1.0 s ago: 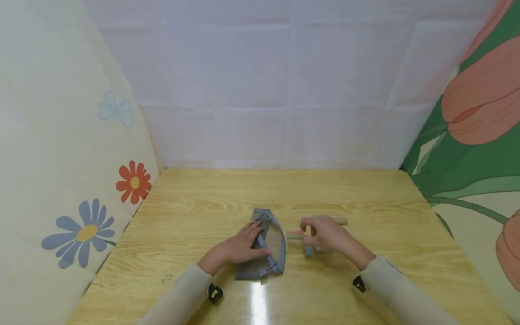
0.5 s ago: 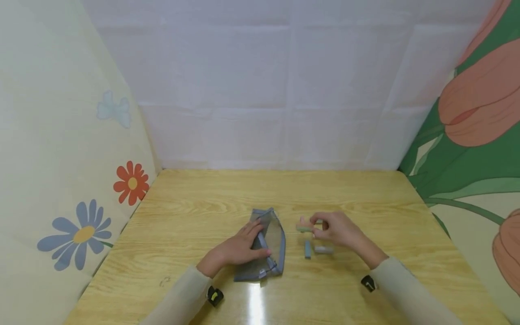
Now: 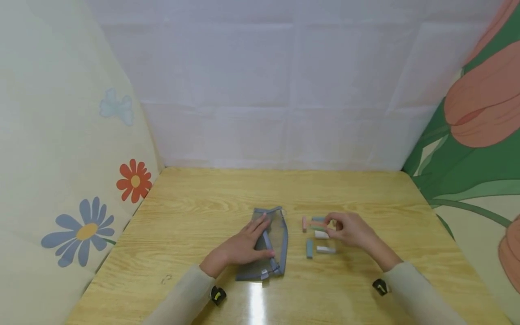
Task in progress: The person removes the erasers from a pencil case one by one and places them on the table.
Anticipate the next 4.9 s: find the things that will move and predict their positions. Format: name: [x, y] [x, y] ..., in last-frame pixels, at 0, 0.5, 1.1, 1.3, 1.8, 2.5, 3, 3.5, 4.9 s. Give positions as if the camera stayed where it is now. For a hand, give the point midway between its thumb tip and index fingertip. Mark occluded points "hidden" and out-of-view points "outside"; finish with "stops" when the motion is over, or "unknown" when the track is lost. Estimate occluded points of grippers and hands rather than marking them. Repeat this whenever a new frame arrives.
pink and green eraser: [319, 226] [332, 224] [342, 223] [345, 222] [350, 220] [355, 221] [359, 222] [364, 223] [363, 228]
left hand: [263, 235] [263, 231] [265, 232] [266, 234] [271, 237] [274, 236] [275, 239] stops
right hand: [316, 229] [330, 226] [340, 225] [343, 224] [347, 223] [353, 223] [357, 224] [361, 225] [361, 230]

